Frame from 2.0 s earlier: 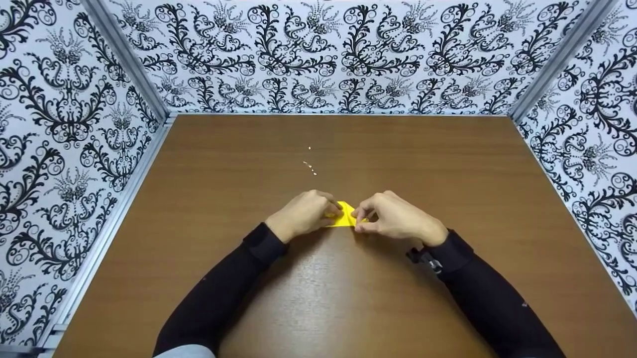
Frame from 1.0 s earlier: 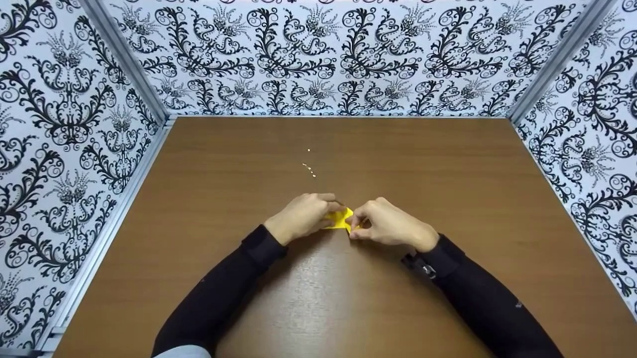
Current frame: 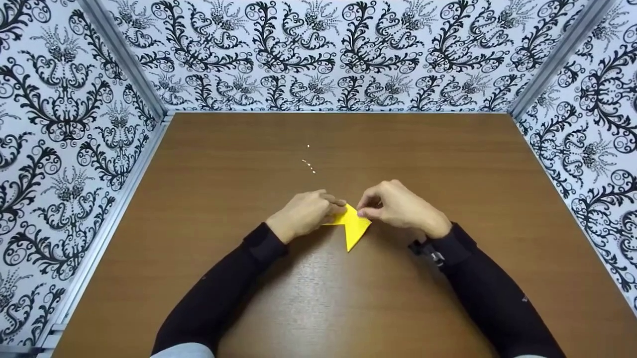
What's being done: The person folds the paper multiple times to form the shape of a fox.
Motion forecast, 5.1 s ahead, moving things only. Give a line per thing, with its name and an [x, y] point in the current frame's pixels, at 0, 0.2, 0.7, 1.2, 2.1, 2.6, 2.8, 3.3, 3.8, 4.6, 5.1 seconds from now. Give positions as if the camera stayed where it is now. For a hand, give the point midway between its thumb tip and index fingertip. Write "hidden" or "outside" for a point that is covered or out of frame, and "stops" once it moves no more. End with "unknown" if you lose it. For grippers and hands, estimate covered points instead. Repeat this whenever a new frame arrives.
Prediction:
yellow origami paper: [351, 223] [352, 222] [352, 223] [351, 222] [351, 221] [351, 222] [351, 222] [351, 221] [351, 222] [354, 218] [361, 203]
left hand: [343, 219] [343, 219] [343, 220] [344, 219] [343, 218] [342, 219] [342, 218] [343, 218] [342, 219] [347, 218] [356, 204]
right hand: [359, 218] [359, 211] [352, 205] [354, 205] [355, 208] [359, 212] [361, 215] [368, 223] [372, 226] [376, 212] [370, 199]

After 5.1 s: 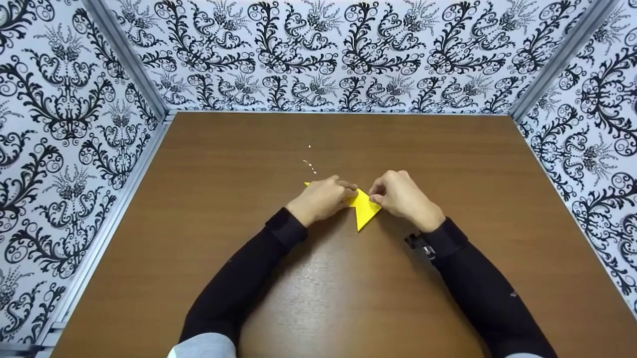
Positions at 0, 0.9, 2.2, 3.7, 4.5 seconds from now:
yellow origami paper: [361, 204] [353, 198] [350, 197] [357, 202] [358, 205]
left hand: [357, 204] [334, 194] [324, 191] [345, 204] [351, 217]

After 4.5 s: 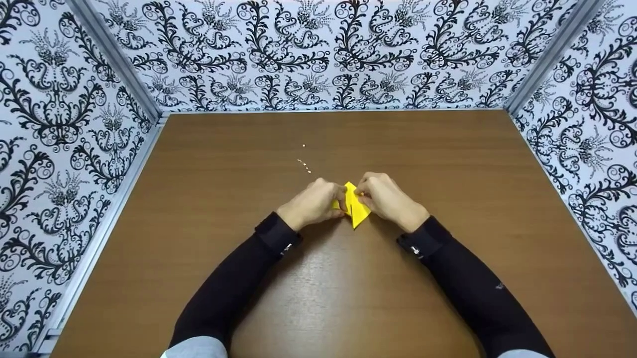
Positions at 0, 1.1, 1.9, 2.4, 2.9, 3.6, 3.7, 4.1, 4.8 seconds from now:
left hand: [346, 216] [348, 218] [347, 210] [343, 209] [342, 207] [348, 196] [348, 196] [341, 201] [325, 215]

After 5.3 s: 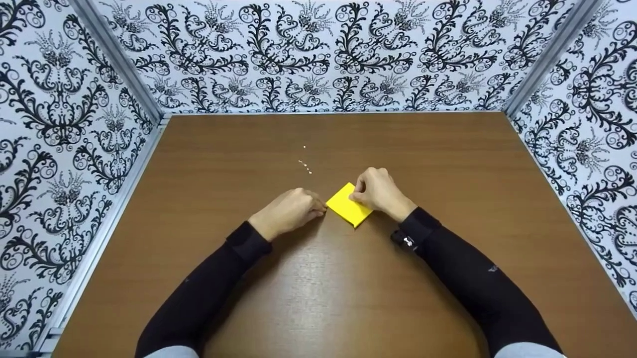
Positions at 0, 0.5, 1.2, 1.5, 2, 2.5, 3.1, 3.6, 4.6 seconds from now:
yellow origami paper: [350, 205] [351, 206] [355, 205] [353, 204] [354, 205] [354, 203] [356, 192] [357, 170] [342, 162]
left hand: [326, 217] [336, 213] [353, 231] [351, 231] [350, 230] [351, 230] [348, 212] [335, 189] [312, 176]
right hand: [356, 200] [355, 199] [355, 198] [353, 190] [351, 186] [351, 184] [358, 170] [365, 149] [355, 167]

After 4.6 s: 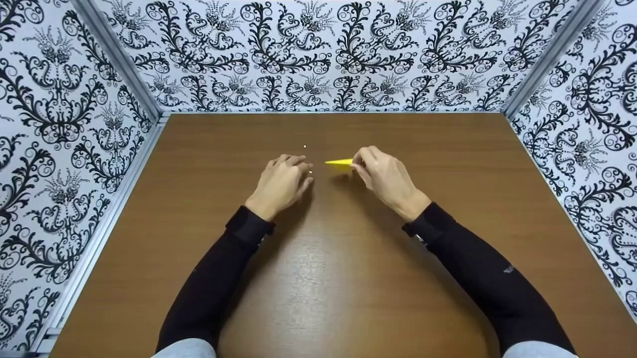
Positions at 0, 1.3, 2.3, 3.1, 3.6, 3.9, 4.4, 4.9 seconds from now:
yellow origami paper: [343, 162] [338, 186] stops
left hand: [313, 175] [318, 177] [336, 210] stops
right hand: [356, 167] [352, 197] [351, 188] [348, 204] [356, 195] [358, 192] [369, 183] [362, 184]

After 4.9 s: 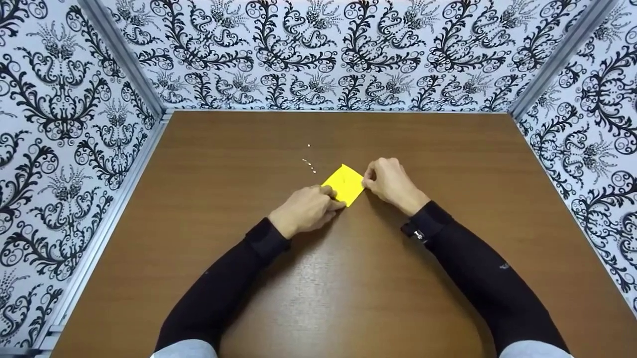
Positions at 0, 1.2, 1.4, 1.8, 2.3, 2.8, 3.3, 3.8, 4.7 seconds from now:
left hand: [341, 214] [346, 205] [347, 206] [347, 207] [346, 206] [332, 195] [320, 188] [311, 183] [299, 170]
right hand: [366, 184] [353, 199] [353, 199] [354, 199] [353, 199] [352, 199] [352, 199] [353, 198] [354, 193]

